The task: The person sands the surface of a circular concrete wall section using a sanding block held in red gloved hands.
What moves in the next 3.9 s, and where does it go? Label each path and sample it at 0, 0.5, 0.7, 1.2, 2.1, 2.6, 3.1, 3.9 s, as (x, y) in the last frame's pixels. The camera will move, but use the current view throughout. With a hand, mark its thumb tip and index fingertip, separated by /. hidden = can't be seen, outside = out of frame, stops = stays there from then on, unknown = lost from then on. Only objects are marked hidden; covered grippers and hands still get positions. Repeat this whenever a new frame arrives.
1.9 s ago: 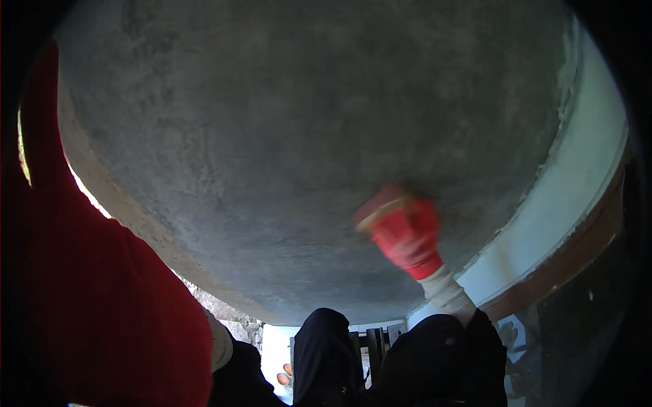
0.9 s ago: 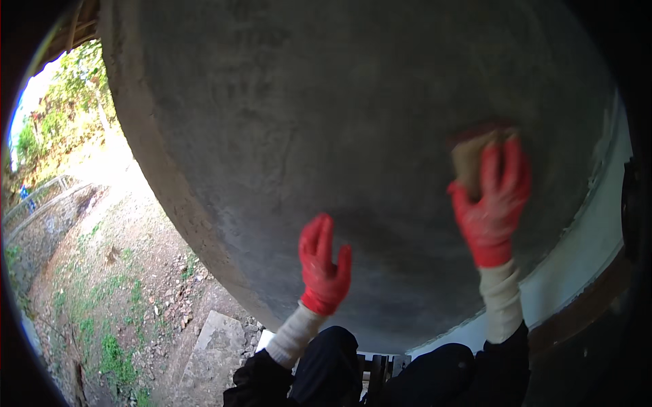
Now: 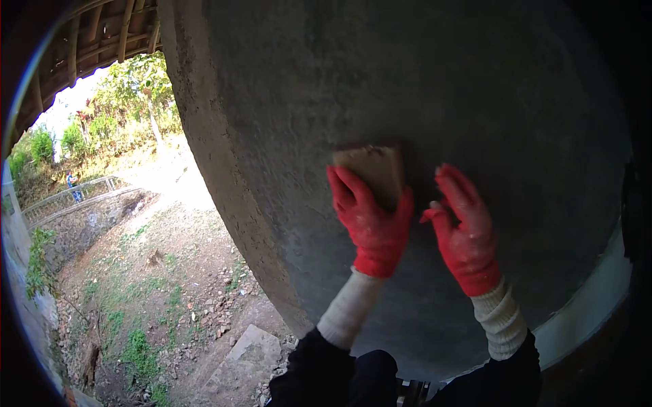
wooden sanding block: (373, 173) (317, 260) (271, 173) (301, 270) (255, 172) (296, 250) (313, 297) (310, 287)
left hand: (395, 180)/(332, 162) (329, 256)/(289, 243) (297, 177)/(247, 161) (304, 259)/(268, 253) (275, 179)/(231, 168) (303, 244)/(265, 238) (310, 284)/(278, 281) (315, 281)/(285, 284)
right hand: (443, 202)/(439, 172) (508, 214)/(516, 190) (502, 217)/(514, 194) (501, 211)/(511, 188) (506, 214)/(514, 191) (510, 217)/(517, 193) (511, 210)/(517, 189) (516, 213)/(523, 191)

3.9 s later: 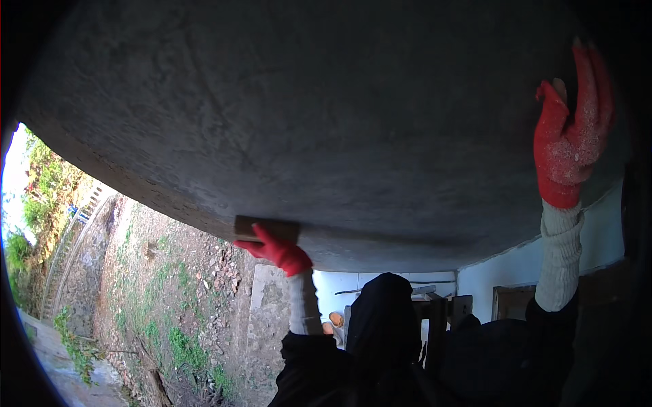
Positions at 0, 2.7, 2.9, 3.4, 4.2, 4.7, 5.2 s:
wooden sanding block: (267, 230) (269, 241) (299, 233) (370, 228) (440, 219) (469, 210) (551, 203)
left hand: (267, 222)/(238, 237) (260, 231)/(244, 247) (292, 226)/(261, 245) (358, 238)/(328, 228) (401, 240)/(389, 207) (426, 202)/(431, 171) (412, 175)/(411, 150)

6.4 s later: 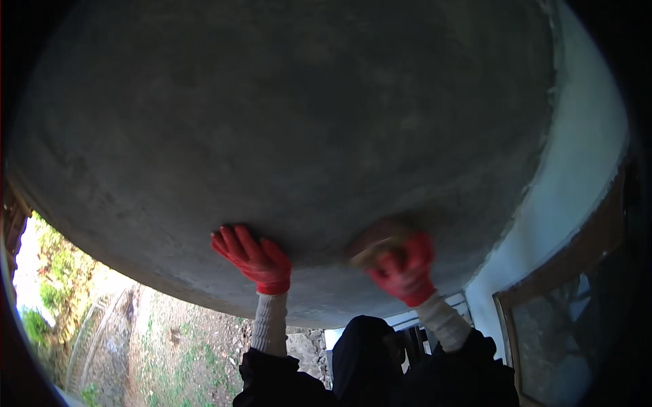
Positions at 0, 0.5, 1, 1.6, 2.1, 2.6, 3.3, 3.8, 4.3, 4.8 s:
wooden sanding block: (385, 242) (472, 199) (493, 191) (457, 221) (473, 222) (532, 66) (537, 89) (529, 95) (496, 216) (499, 179)
left hand: (267, 235)/(238, 220) (262, 236)/(233, 221) (256, 237)/(228, 222) (256, 236)/(227, 220) (255, 236)/(226, 221) (260, 235)/(231, 220) (255, 235)/(224, 221) (257, 237)/(223, 225) unknown
right hand: (382, 259)/(400, 243) (446, 218)/(491, 205) (473, 201)/(513, 195) (434, 236)/(469, 224) (449, 231)/(491, 223) (515, 80)/(564, 51) (515, 111)/(560, 81) (514, 113)/(557, 83) (474, 222)/(512, 202) (473, 188)/(519, 169)

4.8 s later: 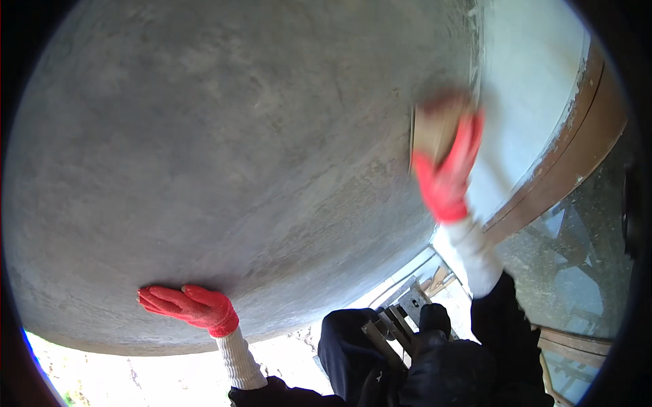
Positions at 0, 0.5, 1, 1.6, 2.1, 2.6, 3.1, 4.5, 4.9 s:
wooden sanding block: (441, 129) (451, 39) (409, 175) (449, 163) (443, 171) (425, 176) (402, 165) (142, 291) (189, 312)
left hand: (182, 283)/(144, 285) (192, 276)/(151, 277) (192, 282)/(154, 283) (194, 279)/(155, 281) (194, 278)/(155, 279) (193, 279)/(154, 281) (194, 278)/(155, 281) (166, 273)/(132, 310) (206, 300)/(181, 325)
right hand: (413, 147)/(464, 112) (429, 45)/outside (388, 195)/(431, 166) (439, 162)/(476, 147) (431, 175)/(470, 160) (407, 189)/(449, 166) (382, 193)/(423, 160) (240, 223)/(186, 221) (253, 222)/(221, 237)

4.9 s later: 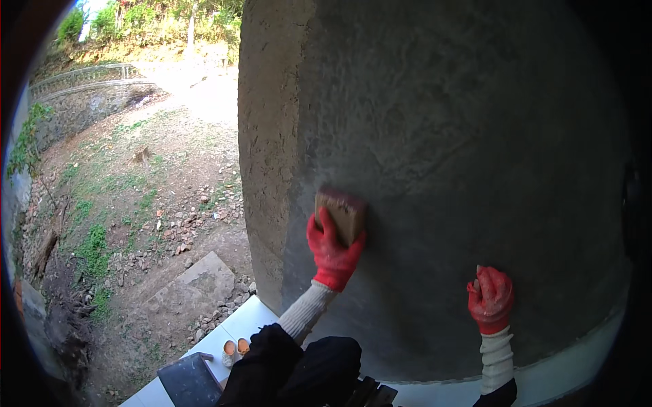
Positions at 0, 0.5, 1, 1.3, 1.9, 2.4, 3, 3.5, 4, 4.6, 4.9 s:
wooden sanding block: (341, 214) (322, 238) (293, 223) (409, 278) (306, 217) (343, 283) (393, 277) (481, 330) (503, 342) (470, 328) (529, 349)
left hand: (360, 230)/(323, 204) (338, 254)/(302, 229) (312, 225)/(272, 219) (408, 295)/(409, 277) (332, 221)/(288, 212) (362, 295)/(328, 280) (382, 310)/(375, 280) (383, 316)/(385, 283) (426, 297)/(440, 272) (428, 274)/(442, 257) (424, 271)/(438, 255)
right hand: (477, 278)/(480, 267) (484, 274)/(486, 265) (486, 272)/(490, 264) (490, 276)/(494, 266) (490, 278)/(495, 267) (486, 282)/(493, 270) (381, 297)/(400, 286) (459, 326)/(493, 343) (488, 341)/(511, 355) (467, 339)/(496, 342) (518, 342)/(537, 356)

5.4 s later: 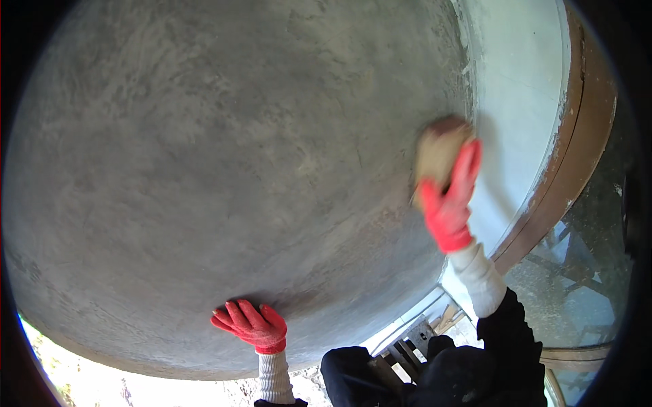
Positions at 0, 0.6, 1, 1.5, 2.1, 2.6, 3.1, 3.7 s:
wooden sanding block: (441, 158) (448, 93) (437, 211) (438, 227) (441, 225) (438, 113) (440, 75) (449, 154)
right hand: (422, 179)/(461, 146) (427, 117)/(473, 66) (419, 223)/(450, 193) (421, 238)/(449, 213) (423, 236)/(452, 209) (421, 138)/(466, 91) (426, 80)/(470, 27) (430, 168)/(477, 135)

